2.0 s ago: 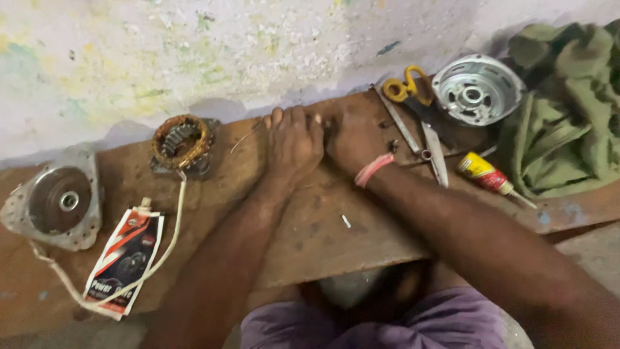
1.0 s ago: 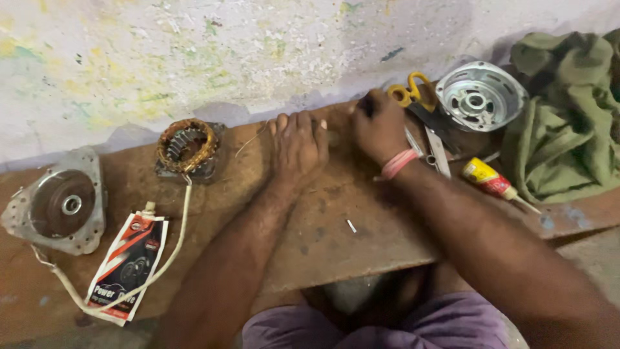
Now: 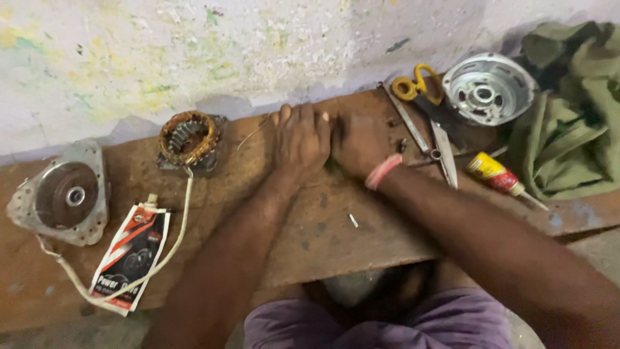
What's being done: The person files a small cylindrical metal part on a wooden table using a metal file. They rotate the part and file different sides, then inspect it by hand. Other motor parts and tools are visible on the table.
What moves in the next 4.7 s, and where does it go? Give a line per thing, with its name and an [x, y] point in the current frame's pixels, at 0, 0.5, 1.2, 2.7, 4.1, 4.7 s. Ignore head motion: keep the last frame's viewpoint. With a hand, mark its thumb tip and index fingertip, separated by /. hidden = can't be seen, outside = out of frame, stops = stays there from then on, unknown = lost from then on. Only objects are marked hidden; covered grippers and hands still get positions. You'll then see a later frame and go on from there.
small cylindrical metal part: hidden hidden [319, 122] [333, 125] [336, 108] [340, 114]
dark green sandpaper piece: [335, 136] [334, 131] [381, 98] [363, 150] stops
left hand: [323, 121]/[314, 118] [326, 123]/[314, 118] [311, 110]/[313, 104] [303, 102]/[325, 112] [334, 112]/[325, 93] [348, 141]/[334, 86]
right hand: [330, 127]/[340, 127] [327, 121]/[340, 115] [383, 69]/[396, 79] [353, 91]/[333, 96] [348, 105]/[344, 94] [356, 86]/[348, 105]

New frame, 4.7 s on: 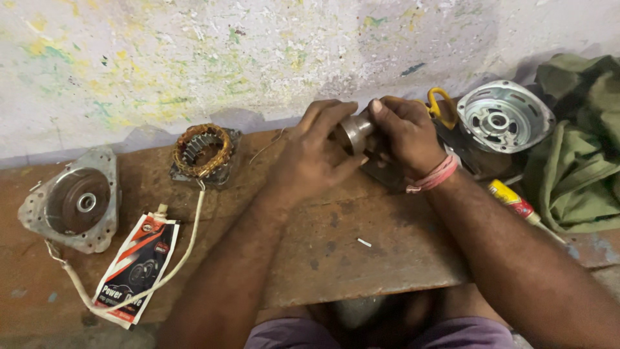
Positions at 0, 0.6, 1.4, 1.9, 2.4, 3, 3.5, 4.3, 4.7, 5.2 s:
small cylindrical metal part: [356, 132] [351, 131] [372, 117] [351, 127] [358, 142] [342, 110] [339, 130] [343, 145] [347, 149] [330, 143]
flat dark metal file: [459, 147] [459, 147] [459, 147] [459, 147] [459, 147] [459, 147] [459, 147] [459, 147] [459, 147] [440, 121]
left hand: [364, 160]/[352, 105] [352, 132]/[347, 127] [336, 136]/[308, 84] [361, 131]/[350, 103] [343, 124]/[357, 129] [335, 120]/[349, 107] [310, 103]/[345, 117] [332, 114]/[352, 122] [336, 120]/[357, 124] [321, 110]/[336, 128]
right hand: [374, 105]/[364, 124] [368, 123]/[358, 109] [397, 87]/[375, 97] [373, 116]/[363, 107] [377, 134]/[365, 121] [352, 134]/[354, 107] [347, 152]/[353, 116] [354, 129]/[352, 126] [360, 127]/[363, 134] [432, 117]/[441, 113]

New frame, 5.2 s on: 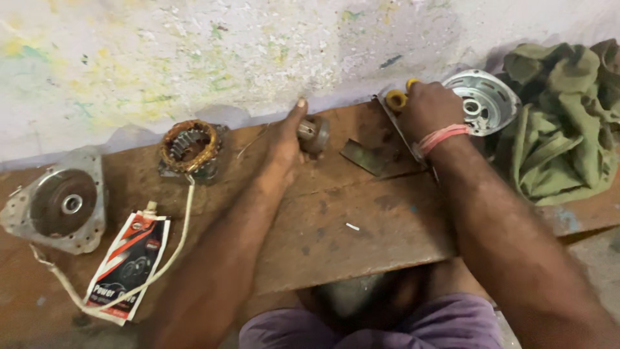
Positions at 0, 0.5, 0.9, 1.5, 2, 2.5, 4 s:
flat dark metal file: [413, 104] [395, 80] [365, 115] [331, 125] [334, 136] [331, 134] [330, 127]
left hand: [302, 102]/[318, 120] [310, 104]/[304, 125] [310, 107]/[308, 120] [301, 107]/[303, 120] [297, 102]/[303, 122] [295, 104]/[301, 117] [294, 105]/[298, 120]
right hand: [408, 106]/[416, 102] [421, 73]/[424, 53] [365, 127]/[370, 112] [338, 135]/[339, 109] [339, 145]/[333, 118] [333, 143]/[328, 116] [333, 139]/[329, 113]

